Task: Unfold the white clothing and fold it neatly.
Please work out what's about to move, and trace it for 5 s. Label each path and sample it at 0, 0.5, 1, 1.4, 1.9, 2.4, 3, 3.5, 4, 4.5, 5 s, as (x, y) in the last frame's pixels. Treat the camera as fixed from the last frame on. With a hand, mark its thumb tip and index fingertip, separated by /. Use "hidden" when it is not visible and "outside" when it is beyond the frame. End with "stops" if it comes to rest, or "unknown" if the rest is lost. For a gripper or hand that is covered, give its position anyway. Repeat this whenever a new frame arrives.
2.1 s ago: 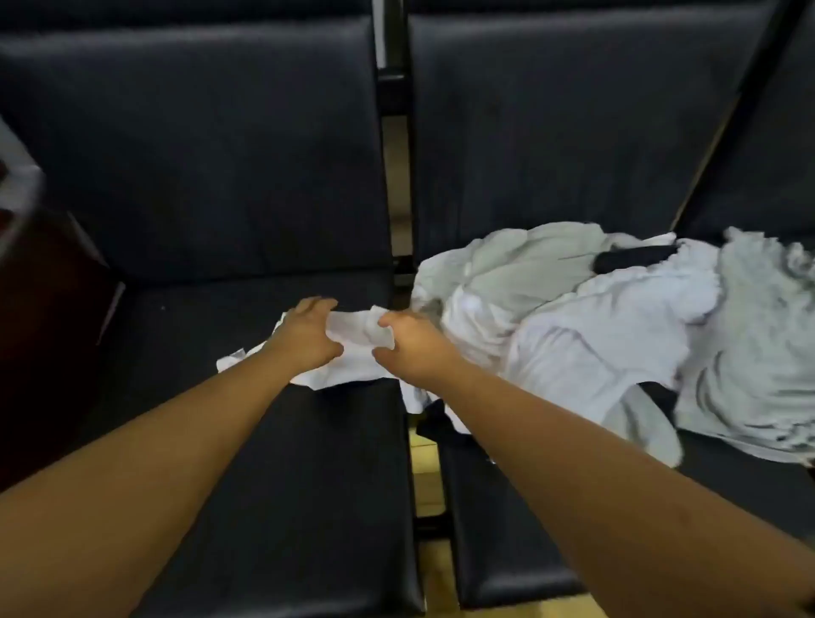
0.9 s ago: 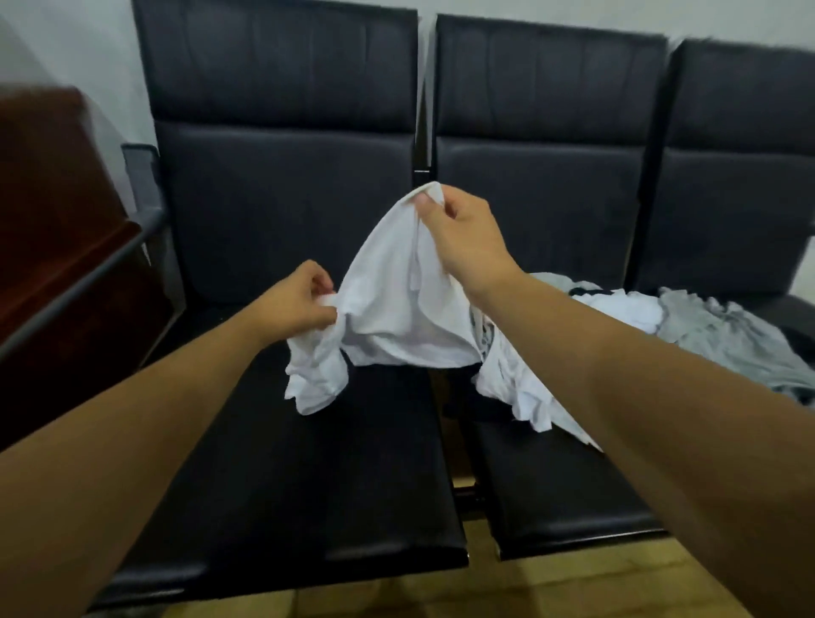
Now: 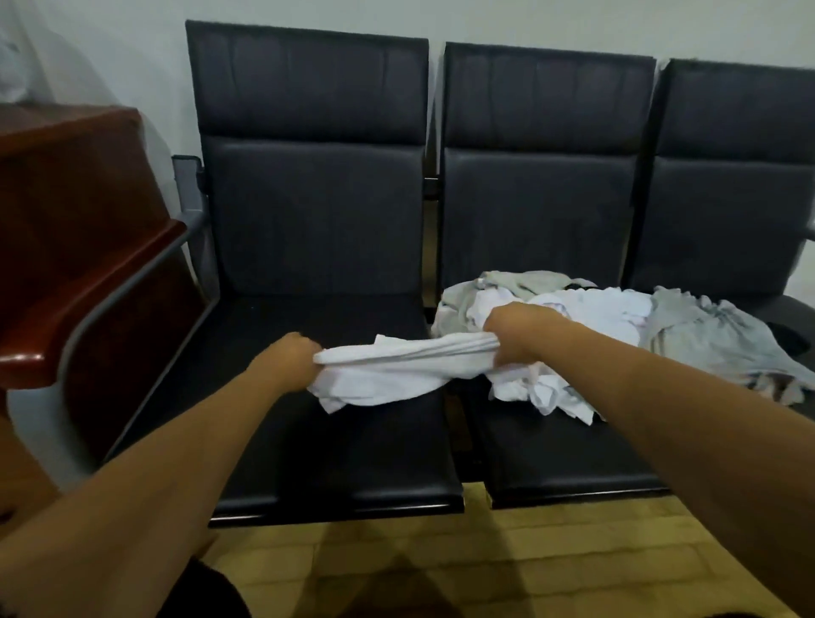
white tank top: (401, 367) (423, 229) (410, 167) (371, 365) (362, 276) (349, 368) (355, 404) (367, 410) (367, 389) (307, 312) (307, 328)
left hand: (311, 365)/(312, 371) (310, 160)/(325, 138) (280, 96)/(292, 73) (232, 276)/(236, 274) (280, 171)/(286, 161) (250, 387)/(255, 381) (249, 378)/(256, 373) (273, 384)/(248, 385) (256, 334)/(254, 333) (194, 168)/(205, 175) (111, 206)/(118, 208)
right hand: (491, 357)/(499, 343) (532, 182)/(521, 163) (558, 69)/(533, 73) (502, 216)/(489, 225) (444, 158)/(418, 161) (298, 435)/(330, 429) (326, 311)/(340, 304) (377, 364)/(386, 357) (379, 296)/(382, 304) (429, 209)/(415, 210) (425, 265)/(434, 273)

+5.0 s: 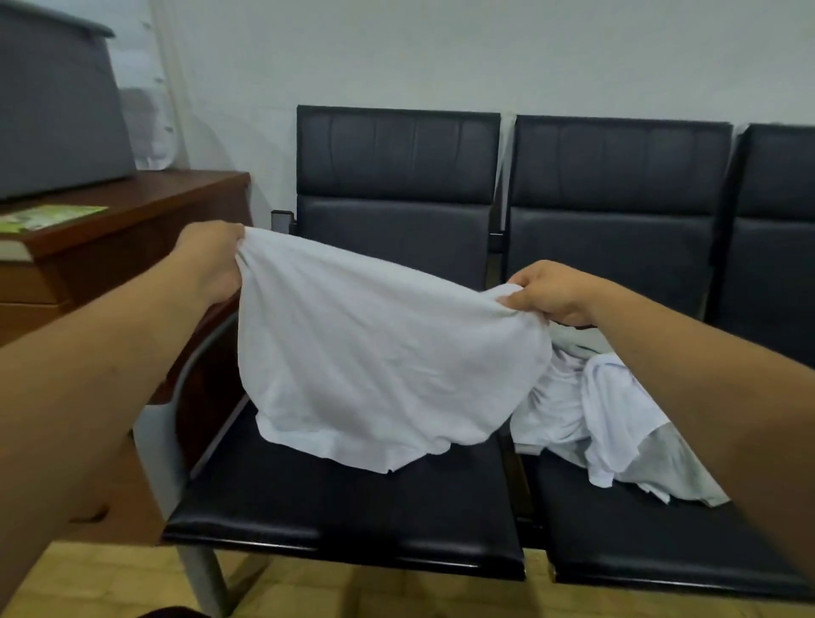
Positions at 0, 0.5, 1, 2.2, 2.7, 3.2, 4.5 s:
white tank top: (382, 357) (369, 364) (372, 364) (377, 242) (378, 412) (378, 429) (377, 419)
left hand: (236, 239)/(238, 242) (219, 273)/(231, 263) (237, 268)/(235, 249) (244, 198)/(244, 190) (250, 472)/(252, 464) (290, 433)/(273, 442) (300, 334)/(290, 339)
right hand: (498, 304)/(507, 313) (502, 329)/(499, 327) (499, 282)/(494, 277) (510, 214)/(512, 215) (495, 453)/(494, 449) (463, 404)/(479, 409) (468, 329)/(468, 329)

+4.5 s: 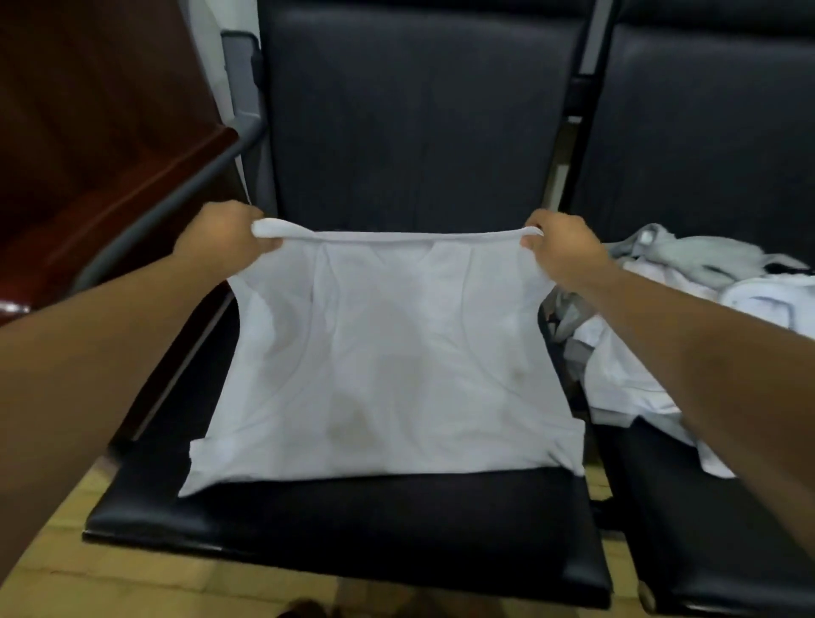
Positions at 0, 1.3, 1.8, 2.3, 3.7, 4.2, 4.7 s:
white tank top: (392, 357) (392, 406) (383, 395) (365, 408) (423, 333) (354, 269) (325, 266)
left hand: (274, 235)/(260, 242) (180, 432)/(186, 441) (281, 394)/(245, 375) (324, 321)/(305, 296) (406, 300)/(428, 295) (308, 257)/(311, 253) (278, 265)/(253, 251)
right hand: (530, 233)/(528, 232) (572, 416)/(567, 418) (406, 461)/(395, 399) (368, 391)/(356, 391) (476, 327)/(448, 345) (391, 250)/(397, 243) (371, 262)/(384, 251)

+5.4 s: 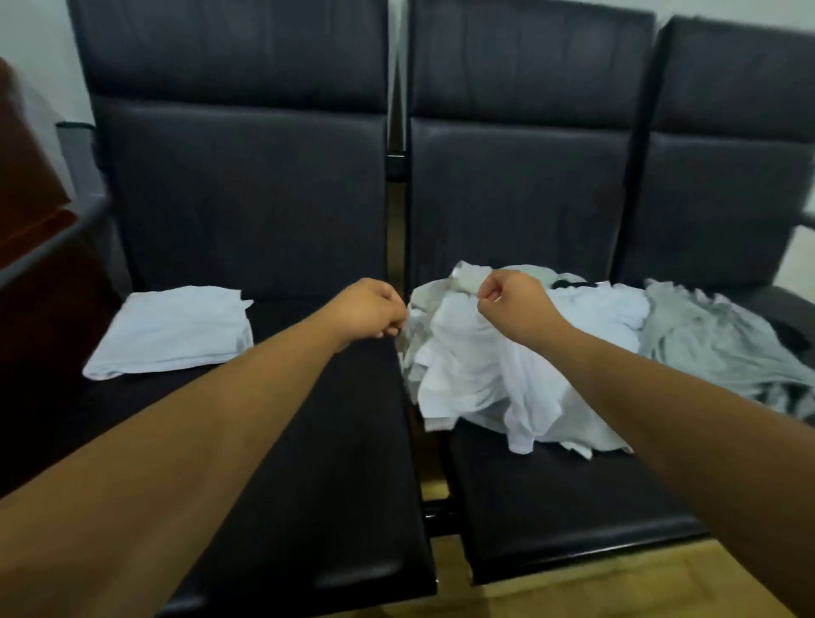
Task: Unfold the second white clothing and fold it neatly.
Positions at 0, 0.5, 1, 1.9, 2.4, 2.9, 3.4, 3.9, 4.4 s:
white tank top: (567, 344) (546, 333) (502, 327) (436, 355) (353, 369) (297, 429) (307, 432) (301, 383) (285, 400)
left hand: (402, 313)/(404, 320) (515, 353)/(500, 363) (515, 259)/(520, 259) (487, 279)/(491, 286) (233, 277)/(253, 285) (164, 372)/(195, 380) (185, 386)/(188, 395) (146, 386)/(141, 399) (160, 407)/(157, 419)
right hand: (494, 301)/(486, 306) (542, 344)/(537, 335) (555, 324)/(569, 281) (475, 292)/(455, 283) (362, 378)/(369, 364) (308, 329)/(318, 362) (325, 426)/(338, 413) (323, 257)/(326, 231) (347, 401)/(361, 405)

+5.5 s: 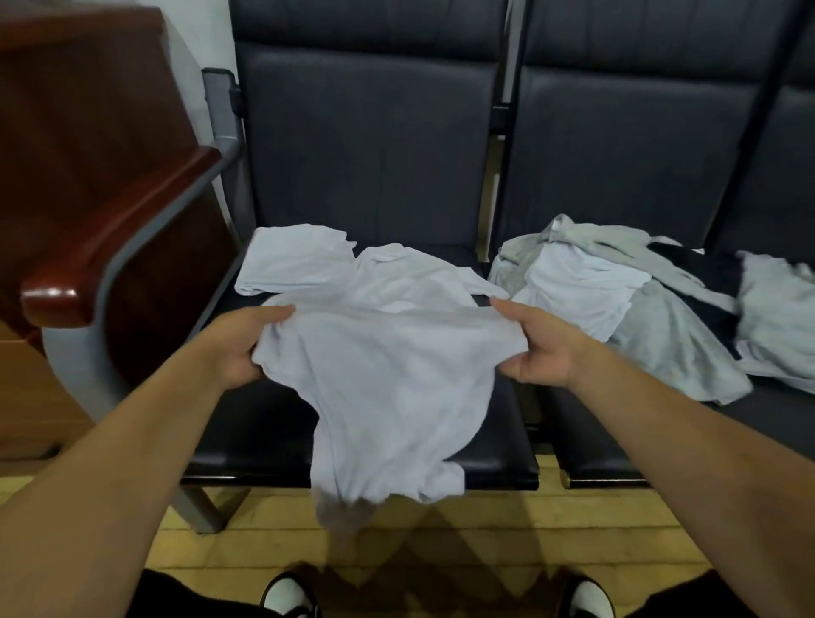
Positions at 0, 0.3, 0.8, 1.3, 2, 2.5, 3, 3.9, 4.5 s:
white tank top: (392, 357) (400, 357) (422, 196) (402, 178) (405, 184) (374, 376) (369, 367) (366, 346) (368, 344)
left hand: (300, 315)/(307, 314) (298, 303)/(305, 290) (272, 80)/(285, 47) outside outside (270, 272)/(252, 263) (278, 307)/(260, 294) (288, 401)/(296, 398) (209, 395)/(224, 401)
right hand: (484, 307)/(465, 315) (499, 294)/(482, 294) (598, 110)/(580, 111) outside (633, 40)/(620, 13) (477, 264)/(475, 253) (449, 310)/(456, 285) (468, 382)/(470, 389) (501, 354)/(501, 358)

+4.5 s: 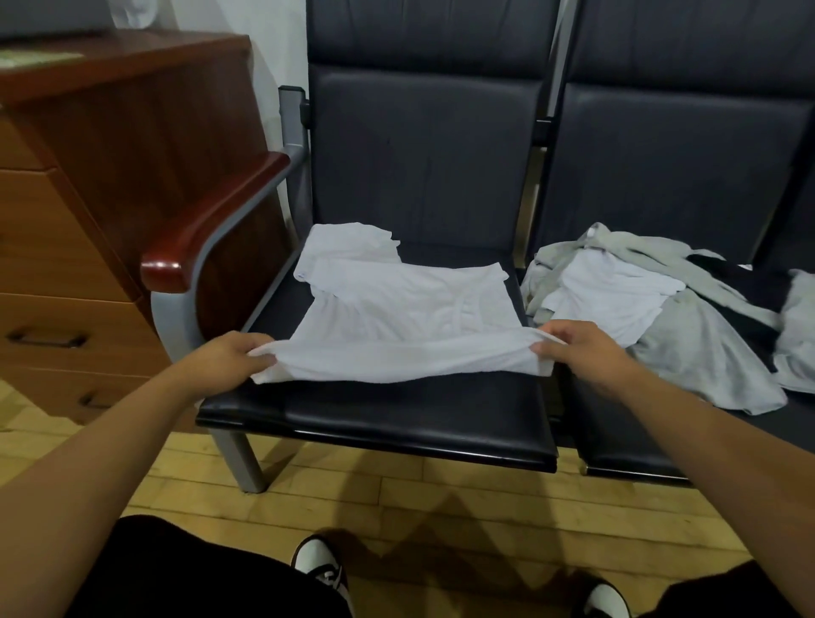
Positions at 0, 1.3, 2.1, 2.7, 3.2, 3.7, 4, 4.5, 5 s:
white tank top: (407, 325) (402, 338) (399, 334) (433, 337) (462, 346) (467, 342) (457, 291) (380, 251) (352, 250)
left hand: (274, 356)/(285, 363) (279, 304)/(275, 310) (315, 312)/(294, 309) (436, 270)/(430, 274) (432, 298)/(420, 313) (452, 314)/(446, 315) (438, 265)/(456, 257) (347, 231)/(348, 224) (317, 240)/(302, 231)
right hand: (527, 345)/(527, 348) (507, 291)/(515, 293) (399, 360)/(390, 334) (475, 284)/(446, 312) (492, 330)/(501, 328) (510, 362)/(502, 349) (517, 285)/(481, 301) (415, 232)/(417, 225) (375, 248)/(382, 242)

